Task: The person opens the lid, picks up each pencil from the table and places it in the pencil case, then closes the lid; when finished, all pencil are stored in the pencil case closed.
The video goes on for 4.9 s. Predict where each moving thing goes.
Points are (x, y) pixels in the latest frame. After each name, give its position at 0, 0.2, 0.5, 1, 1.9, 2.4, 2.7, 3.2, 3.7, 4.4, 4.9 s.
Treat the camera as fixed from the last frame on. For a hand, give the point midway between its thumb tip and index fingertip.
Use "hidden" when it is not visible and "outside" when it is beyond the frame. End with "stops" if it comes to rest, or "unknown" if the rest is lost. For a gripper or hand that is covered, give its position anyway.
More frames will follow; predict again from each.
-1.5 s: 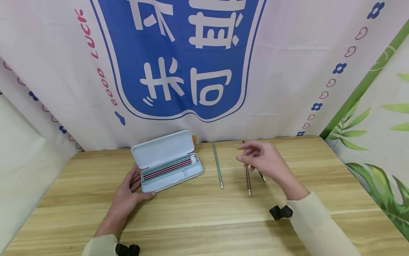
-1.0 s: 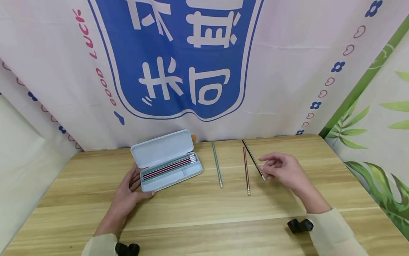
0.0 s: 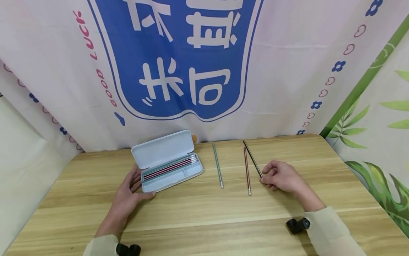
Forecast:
black pencil: (254, 161) (255, 161) (255, 162) (254, 161) (258, 149) (243, 142) (217, 146) (190, 159) (174, 166) (169, 170) (169, 170)
right hand: (256, 177) (256, 178) (257, 180) (257, 180) (260, 170) (248, 165) (234, 160) (210, 153) (195, 155) (186, 160) (185, 161)

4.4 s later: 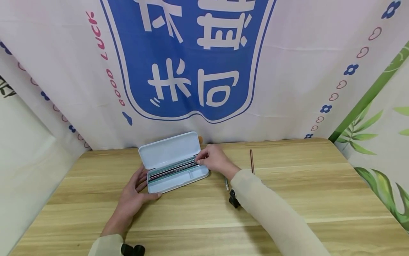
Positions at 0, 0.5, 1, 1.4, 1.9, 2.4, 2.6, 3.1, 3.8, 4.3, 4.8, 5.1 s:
red striped pencil: (252, 164) (252, 164) (252, 164) (252, 164) (252, 164) (252, 164) (252, 164) (260, 177) (259, 175) (259, 174) (258, 170) (252, 164)
right hand: (191, 161) (191, 162) (197, 160) (221, 158) (247, 166) (253, 174) (253, 176) (249, 182) (250, 188) (253, 186) (256, 182) (253, 177)

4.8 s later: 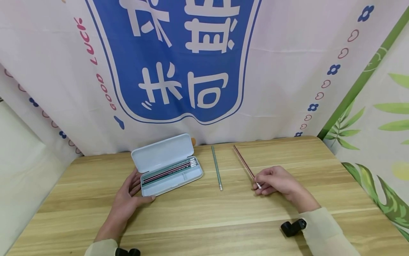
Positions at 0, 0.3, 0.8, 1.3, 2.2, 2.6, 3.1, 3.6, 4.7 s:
red striped pencil: (247, 167) (242, 162) (212, 151) (180, 159) (169, 171) stops
right hand: (248, 181) (246, 176) (227, 159) (199, 153) (183, 161) (182, 164) (182, 163) (193, 150) (215, 171)

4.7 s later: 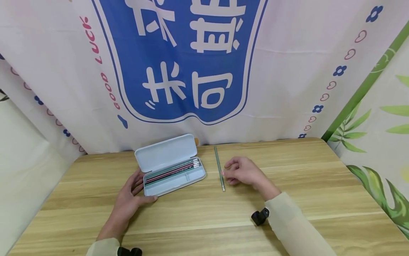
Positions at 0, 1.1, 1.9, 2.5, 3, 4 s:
green pencil: (220, 169) (221, 168) (221, 167) (223, 158) (218, 155) (184, 156)
right hand: (217, 171) (218, 179) (222, 182) (224, 172) (220, 171) (203, 157)

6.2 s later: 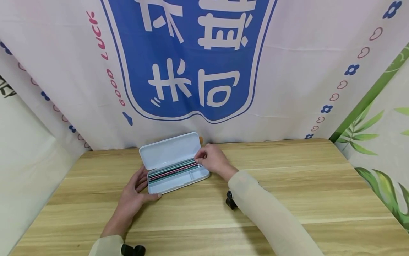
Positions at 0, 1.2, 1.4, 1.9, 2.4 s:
light blue pencil case: (174, 164) (174, 164) (174, 164) (177, 173) (178, 174)
right hand: (190, 160) (195, 145) (193, 145) (194, 156) (194, 162)

